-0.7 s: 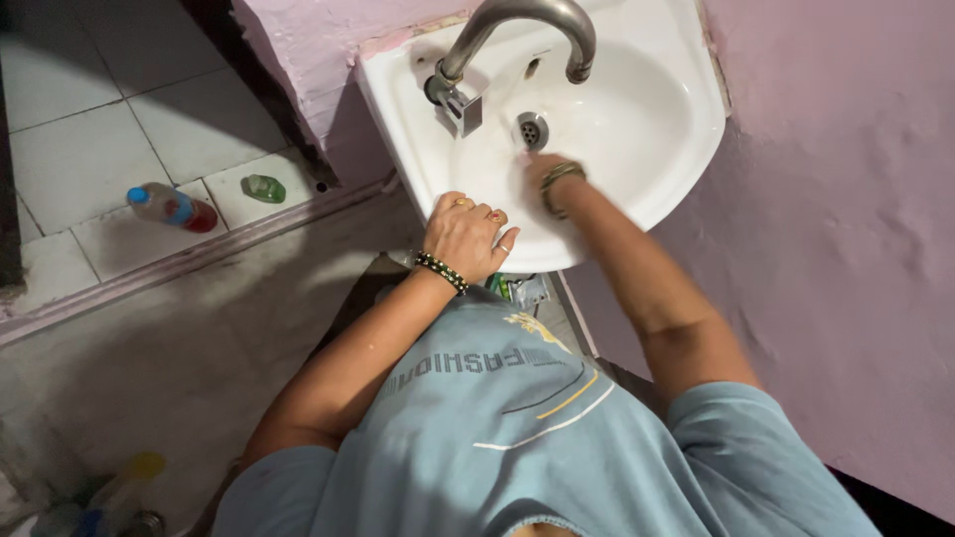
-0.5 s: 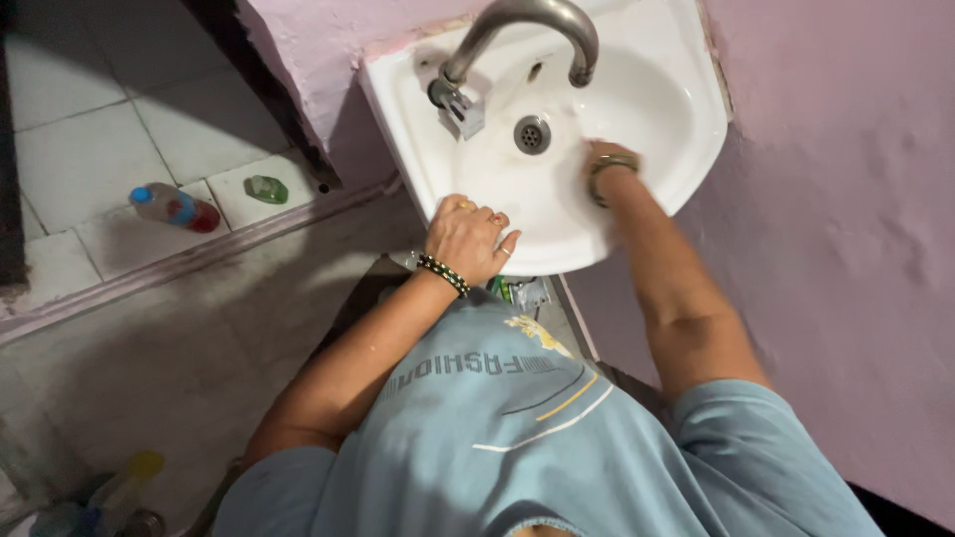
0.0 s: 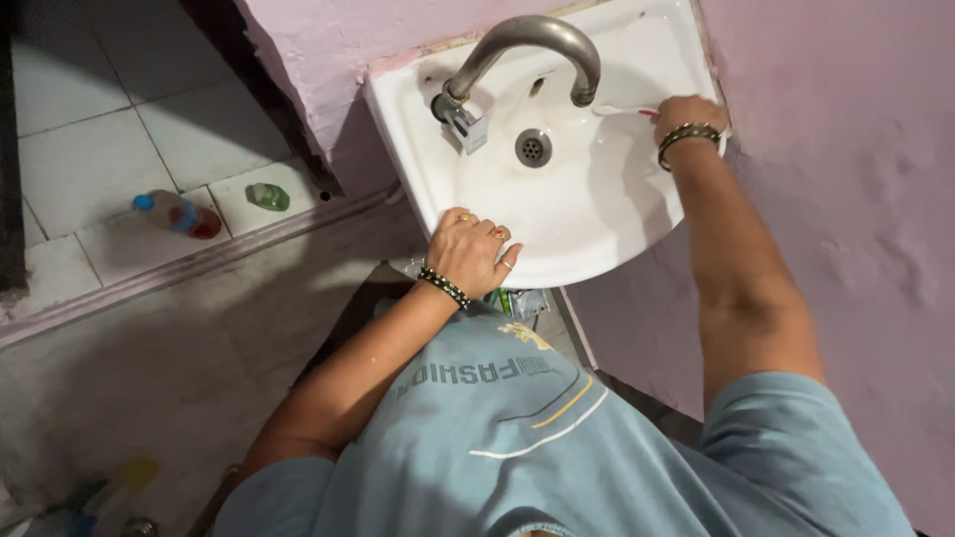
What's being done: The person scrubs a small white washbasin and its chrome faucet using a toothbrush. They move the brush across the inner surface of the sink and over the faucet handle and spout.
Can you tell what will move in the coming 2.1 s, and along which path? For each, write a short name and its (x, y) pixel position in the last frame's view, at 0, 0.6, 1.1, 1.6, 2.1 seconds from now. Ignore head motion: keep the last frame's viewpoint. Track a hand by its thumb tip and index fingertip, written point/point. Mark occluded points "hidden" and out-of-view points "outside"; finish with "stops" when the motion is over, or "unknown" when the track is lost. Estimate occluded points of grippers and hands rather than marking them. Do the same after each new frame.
pink and white toothbrush: (628, 112) (598, 99) (561, 107) (532, 106) (534, 98)
right hand: (657, 118)/(670, 122) (606, 95)/(630, 97) (575, 95)/(597, 106) (574, 77)/(595, 103) (573, 85)/(593, 93)

